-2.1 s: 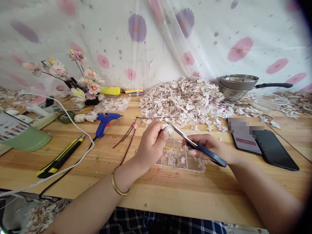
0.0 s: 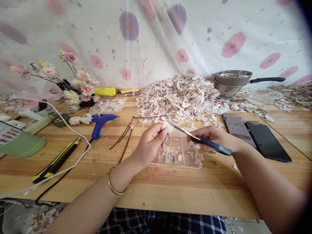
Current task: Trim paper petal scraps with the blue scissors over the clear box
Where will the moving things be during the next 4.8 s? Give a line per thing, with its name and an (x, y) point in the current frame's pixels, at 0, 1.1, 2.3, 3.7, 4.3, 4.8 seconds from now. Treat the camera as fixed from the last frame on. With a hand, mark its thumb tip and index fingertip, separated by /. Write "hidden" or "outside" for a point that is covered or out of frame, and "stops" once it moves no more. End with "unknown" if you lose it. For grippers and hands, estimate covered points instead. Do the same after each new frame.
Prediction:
blue-handled scissors: (200, 139) (200, 140) (202, 138) (200, 146) (203, 144) (197, 130)
white paper petal: (168, 127) (167, 129) (165, 128) (177, 139) (178, 140) (179, 133)
left hand: (170, 129)/(167, 139) (167, 131)/(164, 141) (162, 129)/(165, 139) (176, 139)/(176, 147) (175, 139)/(176, 148) (178, 138)/(179, 146)
right hand: (193, 149)/(190, 148) (194, 150)/(192, 149) (202, 150)/(188, 140) (199, 157)/(186, 151) (196, 157)/(189, 147) (184, 137)/(186, 127)

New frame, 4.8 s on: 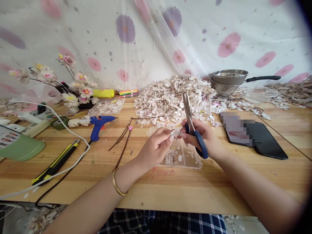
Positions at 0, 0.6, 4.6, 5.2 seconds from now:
blue-handled scissors: (193, 129) (189, 138) (189, 129) (188, 128)
left hand: (174, 137)/(176, 146) (172, 139)/(174, 137) unknown

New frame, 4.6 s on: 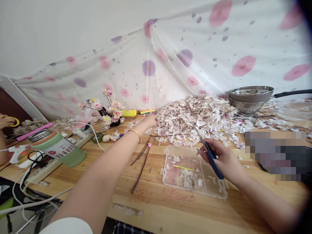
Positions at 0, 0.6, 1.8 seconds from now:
blue-handled scissors: (208, 151) (206, 150) (205, 157)
right hand: (198, 152)/(200, 144) (199, 152)/(199, 145) (195, 158)/(196, 149)

